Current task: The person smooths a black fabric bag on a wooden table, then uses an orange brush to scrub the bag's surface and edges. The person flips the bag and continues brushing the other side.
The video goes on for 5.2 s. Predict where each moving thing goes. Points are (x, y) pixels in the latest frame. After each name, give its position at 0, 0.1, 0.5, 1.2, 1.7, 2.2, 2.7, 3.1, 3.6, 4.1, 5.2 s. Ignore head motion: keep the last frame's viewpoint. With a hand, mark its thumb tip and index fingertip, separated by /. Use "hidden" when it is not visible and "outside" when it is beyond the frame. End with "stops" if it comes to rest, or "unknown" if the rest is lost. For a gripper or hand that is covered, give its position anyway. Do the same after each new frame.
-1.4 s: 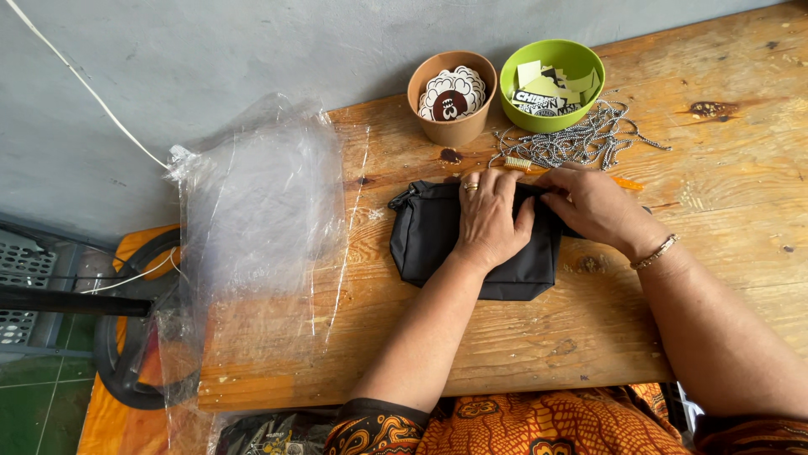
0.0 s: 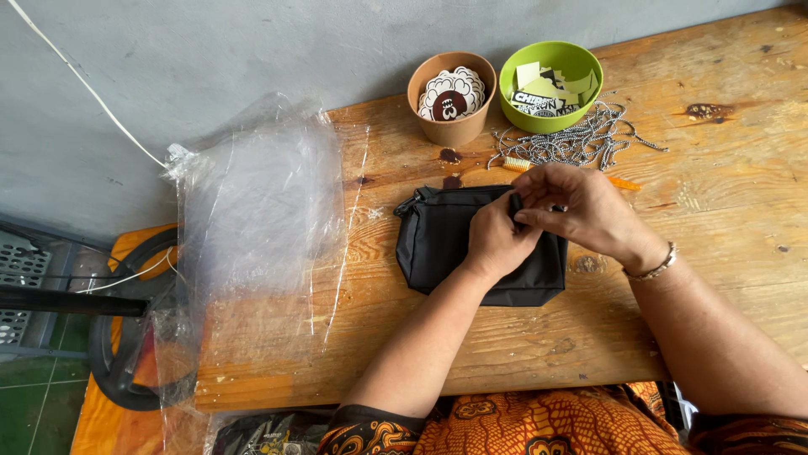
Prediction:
left hand: (547, 213)/(526, 215) (550, 217)/(534, 216) (538, 220)/(536, 208) (491, 221)/(496, 206) (490, 234)/(496, 217) (492, 224)/(492, 220) (496, 203)/(497, 207) (495, 203)/(488, 197) (487, 225)/(491, 198) (459, 212)/(452, 177) (480, 230)/(477, 195)
right hand: (519, 221)/(516, 191) (537, 208)/(531, 179) (553, 227)/(538, 219) (535, 223)/(544, 222) (523, 224)/(517, 206) (516, 279)/(535, 222) (503, 259)/(502, 217) (578, 249)/(574, 232) (485, 266)/(503, 209) (467, 271)/(460, 217) (501, 259)/(530, 202)

